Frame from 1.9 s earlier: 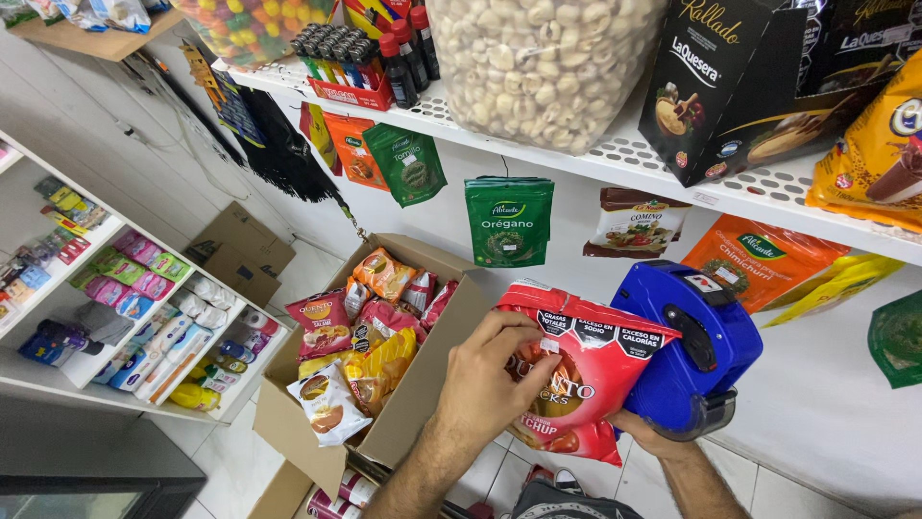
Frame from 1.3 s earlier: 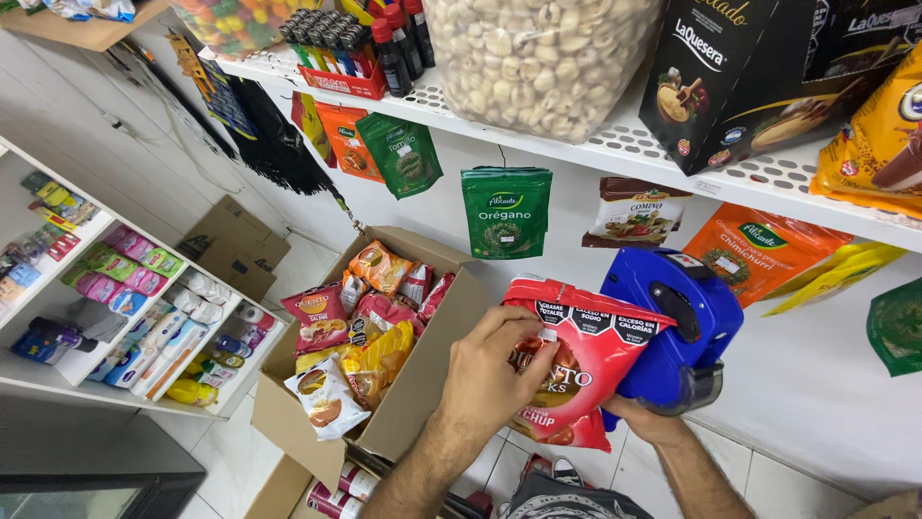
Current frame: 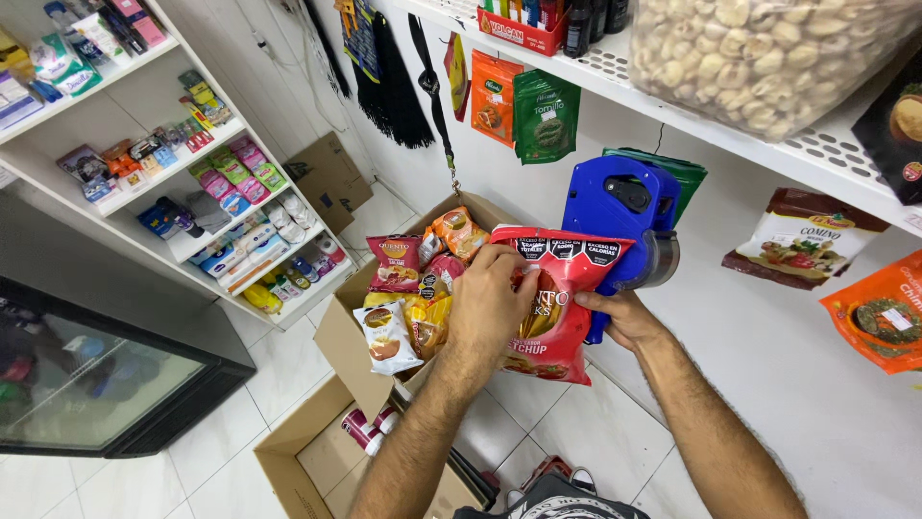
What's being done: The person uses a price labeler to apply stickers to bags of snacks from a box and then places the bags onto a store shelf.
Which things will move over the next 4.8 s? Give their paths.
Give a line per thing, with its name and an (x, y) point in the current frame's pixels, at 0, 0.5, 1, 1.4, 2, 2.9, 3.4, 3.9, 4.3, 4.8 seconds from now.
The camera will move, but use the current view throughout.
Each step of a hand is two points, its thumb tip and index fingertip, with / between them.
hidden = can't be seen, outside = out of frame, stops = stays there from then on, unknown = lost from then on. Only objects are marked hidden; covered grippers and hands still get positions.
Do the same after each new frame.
red Quento ketchup chips bag: (547, 303) (541, 293) (537, 293) (535, 295) (534, 295) (535, 300) (527, 293) (497, 266) (496, 264) (485, 276)
blue price labeler: (622, 228) (613, 221) (607, 217) (602, 216) (602, 217) (603, 221) (601, 211) (577, 185) (573, 189) (562, 194)
left hand: (533, 273)/(526, 265) (521, 269)/(521, 262) (523, 272)/(519, 269) (506, 269)/(503, 266) (515, 280)/(510, 274) (491, 275)/(488, 279) (460, 259)/(469, 261) (431, 235)/(426, 227) (446, 233)/(440, 221) (430, 239)/(431, 220)
right hand: (569, 299)/(571, 257) (559, 285)/(561, 249) (556, 290)/(557, 251) (552, 290)/(553, 247) (551, 291)/(551, 250) (556, 295)/(554, 256) (557, 278)/(553, 245) (530, 246)/(529, 226) (529, 243)/(526, 227) (517, 254)/(515, 234)

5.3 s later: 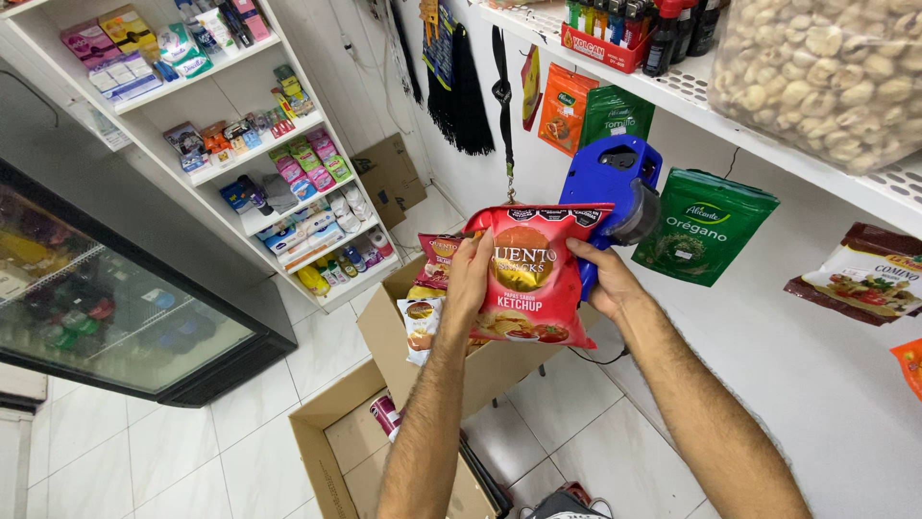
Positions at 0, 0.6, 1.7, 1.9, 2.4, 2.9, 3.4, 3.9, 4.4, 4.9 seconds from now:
red Quento ketchup chips bag: (530, 275) (522, 263) (509, 178) (511, 171) (526, 173) (512, 177) (499, 171) (511, 178) (503, 180) (500, 172)
blue price labeler: (611, 196) (621, 179) (594, 234) (589, 235) (573, 257) (590, 282) (579, 281) (586, 244) (582, 278) (631, 298)
left hand: (497, 237)/(510, 246) (519, 279)/(502, 255) (520, 199)/(497, 183) (521, 192)/(498, 176) (535, 201)/(510, 180) (517, 199)/(491, 180) (512, 194)/(492, 186) (519, 208)/(499, 190) (513, 208)/(491, 191) (490, 196)/(480, 178)
right hand: (563, 242)/(562, 227) (563, 232)/(568, 220) (555, 294)/(551, 282) (553, 297)/(552, 288) (558, 314)/(548, 308) (566, 339)/(557, 330) (567, 339)/(557, 333) (557, 306)/(560, 298) (569, 338)/(557, 327) (596, 350)/(583, 331)

